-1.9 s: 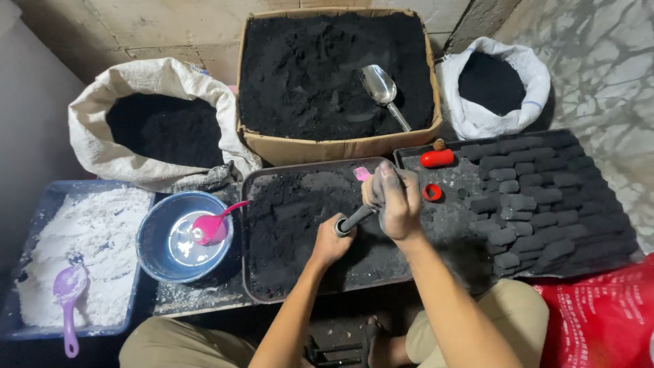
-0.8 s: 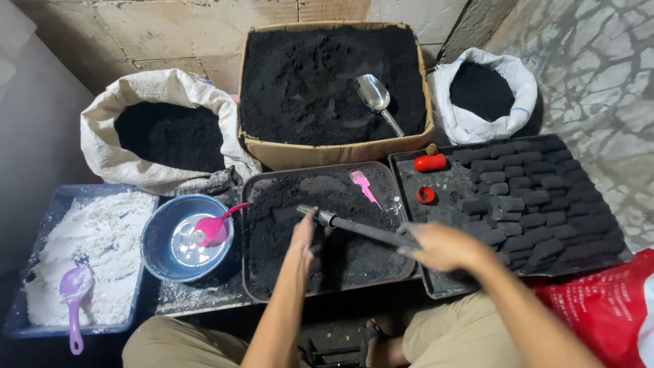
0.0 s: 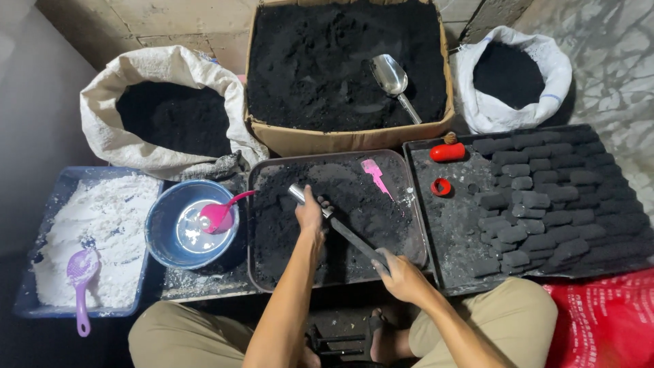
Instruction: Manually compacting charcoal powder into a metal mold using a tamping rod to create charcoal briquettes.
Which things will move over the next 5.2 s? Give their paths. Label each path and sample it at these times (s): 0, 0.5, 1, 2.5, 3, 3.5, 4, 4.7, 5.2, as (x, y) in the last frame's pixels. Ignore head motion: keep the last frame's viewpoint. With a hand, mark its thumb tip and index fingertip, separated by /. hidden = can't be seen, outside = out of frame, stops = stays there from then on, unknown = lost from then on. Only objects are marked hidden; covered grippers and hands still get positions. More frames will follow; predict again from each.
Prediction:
metal tube mold: (309, 200) (305, 199) (303, 202) (312, 203) (316, 207) (322, 208) (327, 213) (329, 215) (330, 218)
dark tamping rod: (357, 241) (349, 221) (323, 213) (318, 211) (323, 215) stops
left hand: (307, 186)/(318, 197) (313, 177)/(312, 197) (306, 188)/(312, 197) (290, 184)/(306, 188) (300, 186)/(313, 194) (306, 185)/(319, 193) (312, 193)/(324, 201) (315, 194)/(328, 202) (315, 198)/(330, 206)
right hand: (375, 263)/(377, 251) (356, 235)/(359, 229) (332, 224)/(338, 221) (331, 231)/(337, 223) (336, 231)/(341, 228) (337, 228)/(343, 223) (337, 234)/(345, 216) (336, 238)/(344, 222) (337, 236)/(344, 226)

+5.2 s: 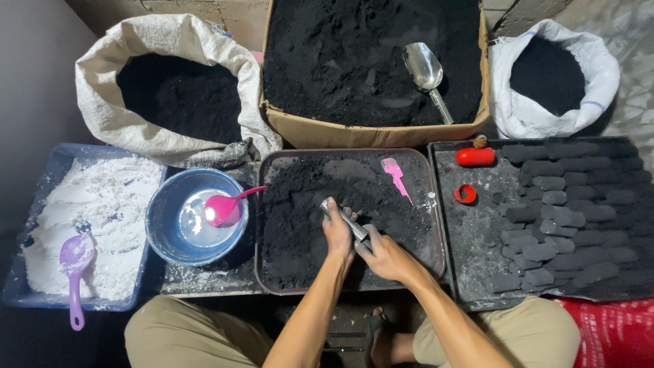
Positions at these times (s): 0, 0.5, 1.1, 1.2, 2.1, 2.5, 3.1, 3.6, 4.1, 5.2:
metal tube mold: (345, 220) (354, 225) (364, 212) (364, 206) (349, 196) stops
dark tamping rod: (368, 243) (374, 248) (387, 242) (387, 237) (370, 228) (398, 252) stops
charcoal briquette: hidden (324, 195) (324, 195) (324, 195) (332, 204) (351, 213) (365, 213) (505, 216) (529, 225) (524, 215)
left hand: (331, 198)/(345, 207) (342, 202)/(359, 216) (351, 200)/(346, 221) (340, 204)/(326, 207) (338, 214)/(331, 197) (351, 225)/(349, 208) (355, 243)/(345, 204) (329, 224)/(320, 202) stops
right hand: (357, 247)/(363, 234) (362, 248)/(370, 230) (368, 237)/(377, 225) (367, 229)/(376, 218) (357, 222)/(366, 207) (345, 224)/(353, 208) (360, 220)/(368, 205) (503, 231)/(509, 208) (533, 236)/(525, 214) (390, 245)/(403, 229)

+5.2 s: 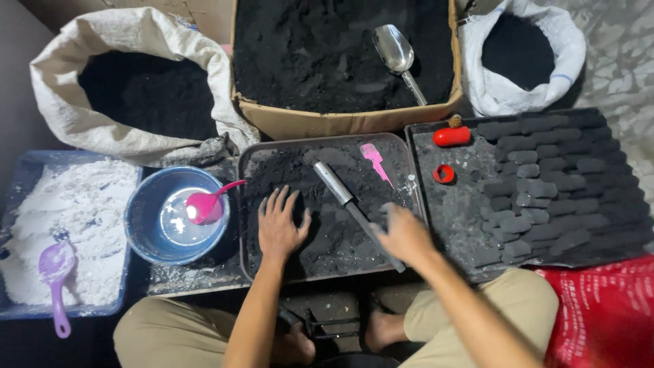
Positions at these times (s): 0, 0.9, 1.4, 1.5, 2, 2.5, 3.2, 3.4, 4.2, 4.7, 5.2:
metal tube mold: (333, 183) (311, 187) (308, 196) (312, 208) (314, 224) (322, 218) (373, 204) (367, 204) stops
dark tamping rod: (371, 232) (349, 222) (363, 188) (366, 185) stops
left hand: (308, 212)/(298, 192) (311, 175)/(293, 178) (308, 182)/(287, 178) (315, 194)/(294, 188) (321, 212)/(305, 200) (317, 199)/(305, 200) (307, 229)/(288, 200) (306, 230)/(287, 199) (304, 226)/(288, 196) (284, 214)/(274, 196) (283, 213)/(288, 200)
right hand: (373, 228)/(385, 212) (358, 232)/(360, 222) (374, 208)/(379, 199) (375, 203)/(380, 194) (372, 199)/(379, 191) (325, 242)/(332, 218) (360, 214)/(371, 198) (360, 216)/(391, 189) (304, 226)/(295, 207) (274, 200)/(285, 165) (296, 240)/(294, 217)

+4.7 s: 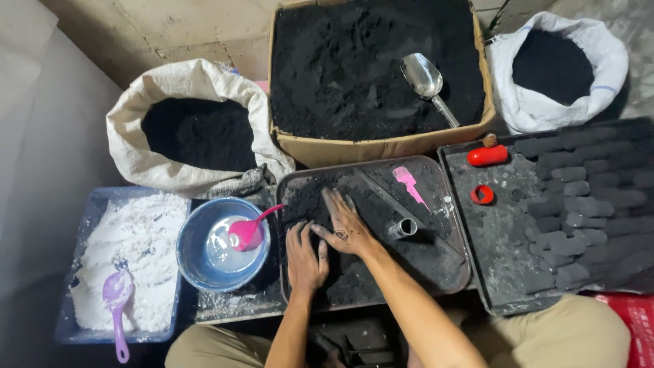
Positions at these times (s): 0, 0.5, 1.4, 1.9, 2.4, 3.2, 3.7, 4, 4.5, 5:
left hand: (323, 242)/(311, 223) (320, 240)/(325, 226) (328, 242)/(323, 226) (321, 237)/(318, 224) (324, 241)/(320, 231) (323, 246)/(320, 229) (326, 247)/(317, 226) (355, 248)/(332, 210) (344, 234)/(335, 226) (352, 256)/(348, 225)
right hand: (312, 228)/(321, 193) (333, 266)/(330, 243) (343, 256)/(326, 234) (338, 260)/(334, 220) (335, 253)/(333, 226) (334, 274)/(326, 231) (336, 260)/(340, 220) (345, 273)/(346, 226) (338, 267)/(345, 231) (334, 273)/(347, 221)

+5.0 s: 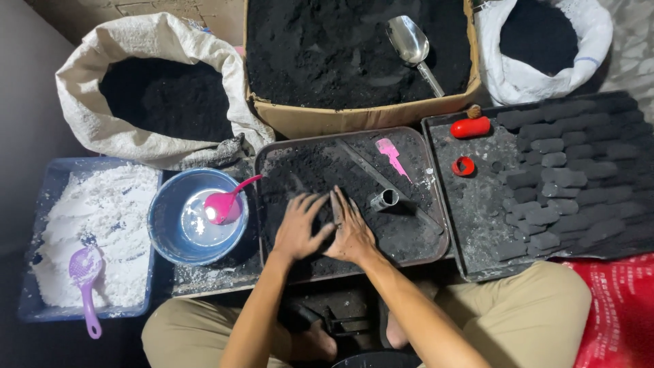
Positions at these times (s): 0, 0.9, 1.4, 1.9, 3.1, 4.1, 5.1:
left hand: (333, 227)/(329, 197) (313, 208)/(310, 186) (301, 217)/(300, 200) (299, 214)/(299, 199) (300, 214)/(292, 201) stops
right hand: (315, 245)/(329, 193) (323, 232)/(329, 202) (314, 251)/(302, 209) (317, 225)/(323, 182) (310, 237)/(303, 176) (304, 216)/(313, 186) (301, 252)/(298, 196)

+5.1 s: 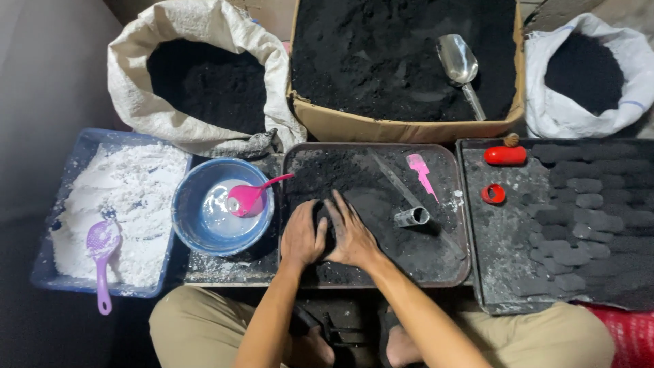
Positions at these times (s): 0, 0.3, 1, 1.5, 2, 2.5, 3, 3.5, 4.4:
left hand: (324, 219)/(317, 203) (323, 218)/(322, 205) (345, 238)/(341, 206) (343, 226)/(337, 208) (363, 234)/(368, 210) (355, 236)/(347, 225) (354, 244)/(323, 200) (341, 239)/(338, 212) (322, 225)/(323, 202)
right hand: (321, 257)/(327, 201) (332, 246)/(322, 216) (344, 252)/(344, 219) (341, 247)/(350, 220) (360, 243)/(366, 220) (362, 235)/(367, 214) (356, 231)/(354, 215) (348, 234)/(351, 220) (325, 220)/(323, 211)

